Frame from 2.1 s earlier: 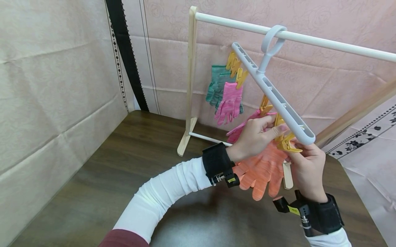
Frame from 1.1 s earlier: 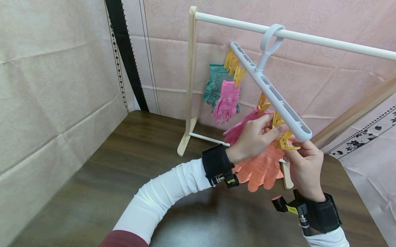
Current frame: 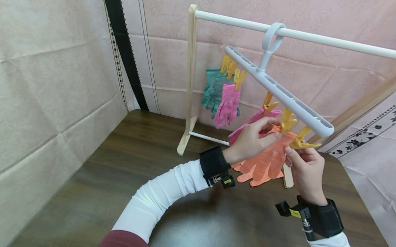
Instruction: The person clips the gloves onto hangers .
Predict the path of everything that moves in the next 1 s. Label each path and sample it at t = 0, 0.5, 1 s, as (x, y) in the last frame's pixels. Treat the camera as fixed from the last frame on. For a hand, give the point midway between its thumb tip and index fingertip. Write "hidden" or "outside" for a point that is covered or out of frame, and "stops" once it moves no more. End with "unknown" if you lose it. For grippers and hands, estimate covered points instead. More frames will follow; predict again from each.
right hand: (288, 145) (288, 151) (288, 155)

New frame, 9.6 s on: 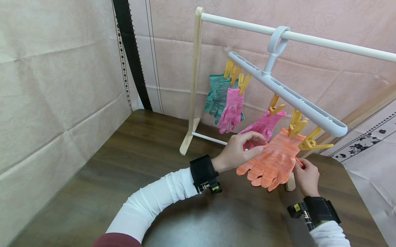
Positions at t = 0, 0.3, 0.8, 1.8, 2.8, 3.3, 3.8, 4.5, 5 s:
orange glove: (296, 164) (295, 166) (293, 169) (297, 172) (304, 176) (308, 178) (311, 180) (312, 180) (314, 182)
left hand: (262, 145) (262, 145) (262, 145) (261, 144) (262, 142) (264, 146) (271, 150) (286, 156) (299, 152)
right hand: (293, 160) (295, 159) (296, 159) (303, 158) (316, 159) (323, 159) (326, 159) (329, 160) (330, 161)

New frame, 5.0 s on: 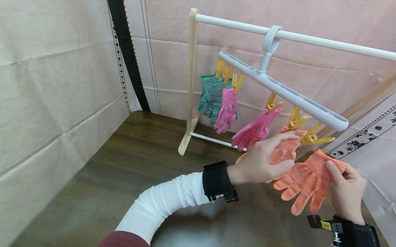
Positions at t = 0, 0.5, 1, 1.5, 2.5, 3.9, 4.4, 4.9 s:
orange glove: (311, 179) (316, 181) (319, 183) (321, 185) (319, 185) (296, 183) (294, 183) (293, 181)
left hand: (295, 149) (302, 146) (308, 143) (317, 138) (328, 137) (329, 138) (327, 138) (320, 139)
right hand: (326, 158) (332, 160) (338, 163) (339, 164) (334, 164) (307, 161) stops

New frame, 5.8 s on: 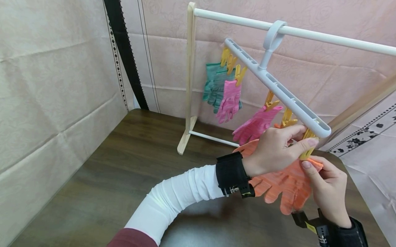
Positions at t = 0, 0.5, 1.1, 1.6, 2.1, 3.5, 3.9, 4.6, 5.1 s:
orange glove: (291, 181) (291, 182) (290, 184) (293, 182) (290, 182) (294, 170) (292, 169) (299, 167) (299, 165)
left hand: (312, 140) (310, 141) (308, 140) (310, 143) (307, 142) (286, 147) (274, 152) (254, 153) (240, 150)
right hand: (302, 160) (302, 160) (301, 158) (304, 157) (303, 159) (303, 167) (298, 167) (304, 163) (305, 163)

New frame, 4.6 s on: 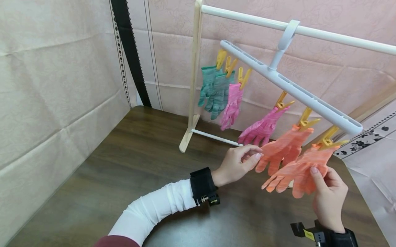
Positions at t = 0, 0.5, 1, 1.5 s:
left hand: (259, 154) (245, 151) (235, 151) unknown

